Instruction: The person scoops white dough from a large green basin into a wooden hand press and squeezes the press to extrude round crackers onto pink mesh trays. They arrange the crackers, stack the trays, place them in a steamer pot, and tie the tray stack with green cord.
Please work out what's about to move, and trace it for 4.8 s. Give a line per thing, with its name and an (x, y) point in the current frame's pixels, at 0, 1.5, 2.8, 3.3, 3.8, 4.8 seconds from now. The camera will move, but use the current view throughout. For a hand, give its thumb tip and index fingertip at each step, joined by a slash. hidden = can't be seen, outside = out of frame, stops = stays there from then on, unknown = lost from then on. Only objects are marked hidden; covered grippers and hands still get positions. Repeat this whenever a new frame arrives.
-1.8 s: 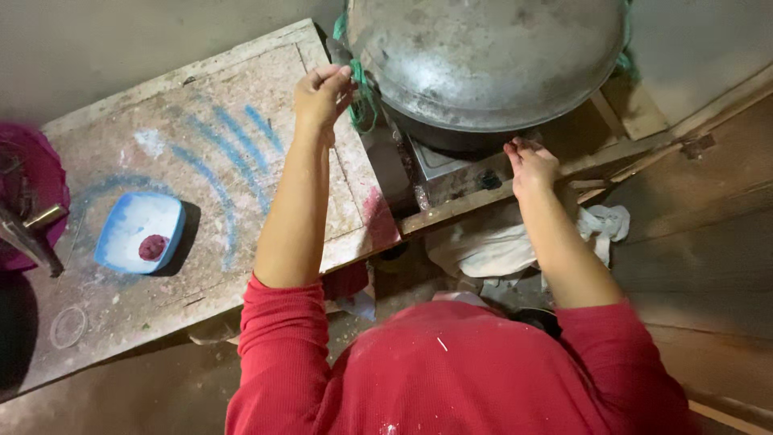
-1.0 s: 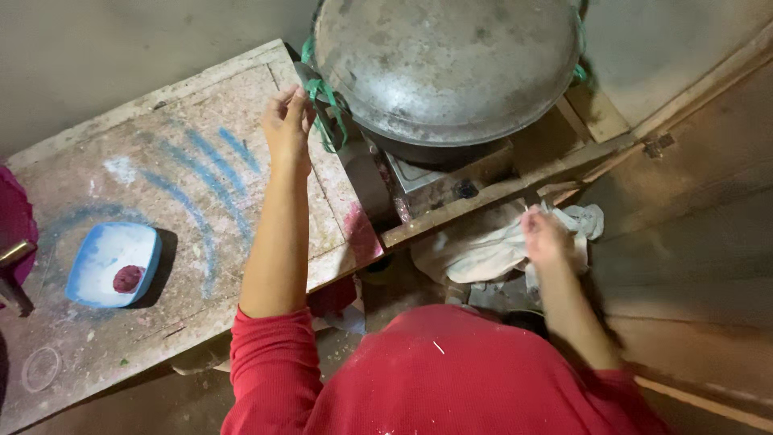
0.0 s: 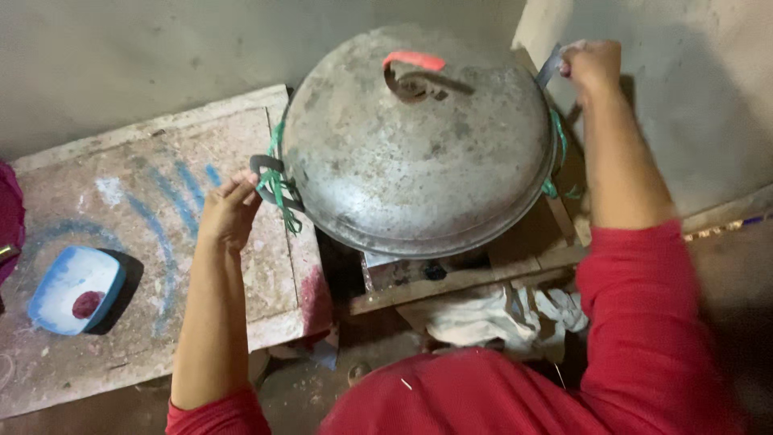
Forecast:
blue square plastic bowl: (75, 290) (75, 290) (79, 299) (101, 298) (40, 314) (40, 314)
left hand: (253, 178)/(254, 173) outside outside outside outside outside
right hand: (560, 42)/(559, 47) (225, 382)/(224, 374) (126, 309)/(152, 300) (150, 309)/(159, 294) (27, 241)/(32, 236) outside

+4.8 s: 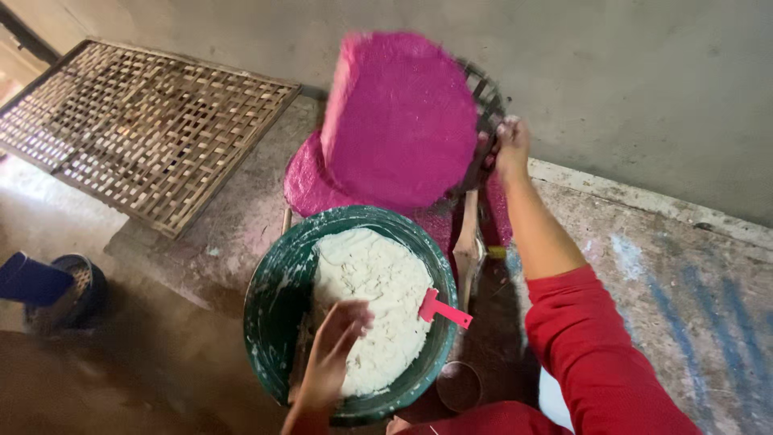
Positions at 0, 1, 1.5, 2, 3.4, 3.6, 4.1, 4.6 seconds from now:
round woven lattice tray: (473, 111) (669, 376) (727, 254) outside (486, 338) (495, 325) stops
round pink mesh sheet: (399, 118) (450, 145) (442, 148) (441, 85) outside outside stops
round pink mesh sheet: hidden hidden (415, 174) (424, 150) stops
wooden hand press with brass cylinder: (470, 248) (470, 248) (470, 248) (470, 248) (470, 248) (470, 248) (528, 272) (680, 294)
thin white ring: (459, 385) (459, 385) (459, 385) (459, 385) (459, 385) (458, 388) (457, 395) outside
left hand: (359, 323)/(366, 308) (409, 104)/(395, 112) (435, 124)/(399, 118) (410, 33)/(412, 49) outside (498, 391)/(499, 372) (441, 390)/(429, 372) outside/(567, 370)
right hand: (500, 119)/(503, 114) outside (769, 337)/outside outside outside outside (471, 282)/(469, 281) outside

